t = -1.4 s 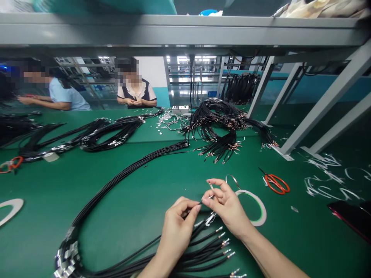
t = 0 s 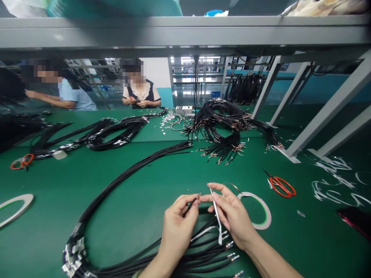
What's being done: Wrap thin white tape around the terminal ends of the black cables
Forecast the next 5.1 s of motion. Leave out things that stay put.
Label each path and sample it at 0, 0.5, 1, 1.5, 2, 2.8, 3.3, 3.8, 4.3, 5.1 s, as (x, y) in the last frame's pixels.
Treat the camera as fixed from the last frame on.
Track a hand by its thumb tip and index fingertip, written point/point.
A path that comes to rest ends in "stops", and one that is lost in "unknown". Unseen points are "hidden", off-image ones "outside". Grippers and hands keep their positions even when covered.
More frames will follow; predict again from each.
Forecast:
single black cable: (192, 203) (193, 205) (193, 204) (192, 202) (191, 203) (192, 204) (195, 202) (196, 200) (200, 201) (205, 201)
thin white tape strip: (219, 222) (213, 226) (214, 226) (213, 227) (215, 231) (222, 235) (223, 240) (225, 236) stops
left hand: (199, 203)/(201, 199) (204, 204)/(205, 214) (203, 203)/(205, 219) (199, 201)/(198, 196) (201, 202)/(202, 205) (199, 202)/(205, 204) (202, 204)/(204, 201) (198, 206)/(204, 197) (199, 207)/(201, 199) (202, 210)/(209, 202)
right hand: (214, 191)/(209, 186) (206, 204)/(199, 196) (205, 205)/(198, 192) (204, 206)/(196, 194) (203, 211)/(194, 191) (202, 206)/(198, 192) (204, 201)/(203, 204) (210, 199)/(211, 201) (210, 198)/(210, 205) (211, 196)/(211, 203)

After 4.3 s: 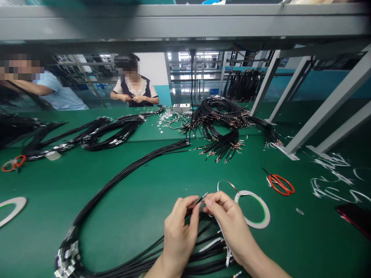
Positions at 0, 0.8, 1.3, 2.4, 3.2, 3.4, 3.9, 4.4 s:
thin white tape strip: (224, 238) (224, 237) (223, 236) (221, 235) (218, 241) (207, 238) stops
left hand: (197, 208)/(198, 199) (200, 210)/(207, 202) (200, 210)/(206, 198) (199, 210)/(206, 197) (204, 198)/(204, 200) (202, 197)/(201, 201) (200, 202)/(201, 199) (203, 201)/(201, 200)

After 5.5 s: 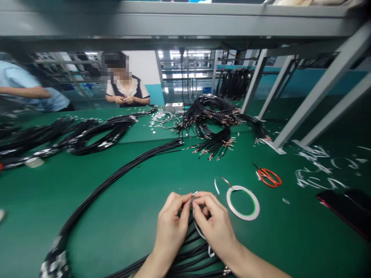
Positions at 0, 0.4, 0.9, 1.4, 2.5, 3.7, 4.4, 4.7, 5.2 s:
single black cable: (190, 198) (188, 194) (186, 191) (188, 199) (182, 195) (177, 196) (174, 199) stops
thin white tape strip: (201, 233) (197, 228) (196, 225) (201, 229) (185, 238) (184, 235) (180, 237) stops
left hand: (188, 203)/(194, 197) (190, 202)/(190, 195) (196, 198)/(189, 189) (198, 207)/(187, 195) (180, 206)/(184, 193) (181, 198)/(182, 193) (178, 203)/(178, 201) (178, 203)/(179, 205) (175, 205)/(179, 210)
right hand: (196, 205)/(192, 208) (192, 200)/(190, 202) (189, 194)/(187, 194) (191, 199)/(189, 200) (186, 201)/(184, 207) (184, 201)/(183, 208) (180, 203)/(179, 208) (179, 203)/(178, 211) (177, 201)/(177, 210)

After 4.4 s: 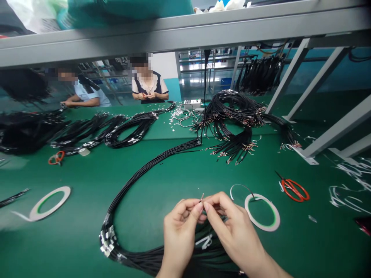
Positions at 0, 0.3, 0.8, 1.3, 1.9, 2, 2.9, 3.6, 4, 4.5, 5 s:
thin white tape strip: (208, 238) (208, 237) (208, 237) (205, 242) (201, 246) (198, 246) (202, 244) (207, 239) (201, 238) (187, 254) (215, 252)
left hand: (204, 206)/(203, 204) (203, 206)/(203, 207) (201, 208)/(205, 213) (203, 206)/(204, 203) (199, 206)/(201, 209) (199, 206)/(202, 211) (201, 205)/(203, 206) (203, 204)/(201, 205) (203, 203)/(201, 202) (200, 205)/(200, 211) (200, 206)/(203, 216)
right hand: (207, 208)/(205, 212) (206, 208)/(205, 214) (206, 207)/(204, 214) (204, 201)/(204, 207) (204, 206)/(202, 214) (204, 205)/(203, 215) (205, 203)/(203, 209) (206, 201)/(205, 209) (204, 204)/(204, 211) stops

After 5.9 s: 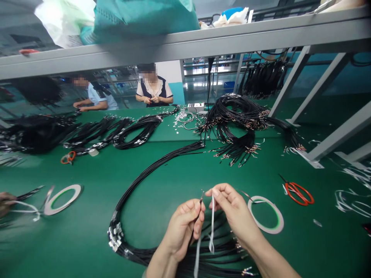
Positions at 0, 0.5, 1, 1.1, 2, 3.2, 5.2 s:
bundle of black cables: (114, 221) (114, 221) (114, 221) (114, 221) (117, 224) (131, 203) (112, 228)
single black cable: (201, 202) (202, 204) (216, 221) (218, 217) hidden hidden hidden
thin white tape strip: (212, 236) (224, 239) (236, 234) (243, 231) (243, 186) (242, 165) (242, 165)
left hand: (204, 202)/(205, 210) (205, 203)/(205, 212) (222, 219)/(224, 231) (228, 229)/(236, 240) (197, 249)/(192, 206) (159, 177)/(157, 178) unknown
right hand: (214, 189)/(213, 194) (205, 193)/(209, 187) (228, 190)/(228, 186) (236, 188)/(237, 184) (258, 179)/(254, 174) (249, 192)/(248, 181) (233, 220)/(222, 209)

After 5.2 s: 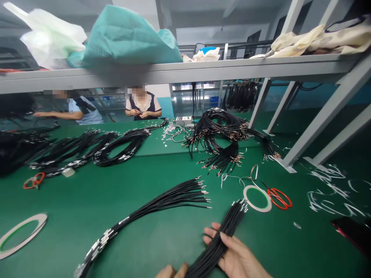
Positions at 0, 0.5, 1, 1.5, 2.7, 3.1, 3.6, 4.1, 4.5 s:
bundle of black cables: (87, 263) (94, 235) (99, 215) (96, 224) stops
thin white tape strip: (228, 177) (228, 177) (233, 175) (229, 201) (316, 157) hidden hidden hidden hidden
right hand: (223, 235)/(212, 225) (218, 202)/(215, 205) (240, 181)/(242, 185) (230, 210)/(233, 221) (313, 175)/(307, 173) (257, 203)/(250, 196) (214, 229)/(204, 227) (214, 233)/(206, 236) (215, 242)/(204, 240)

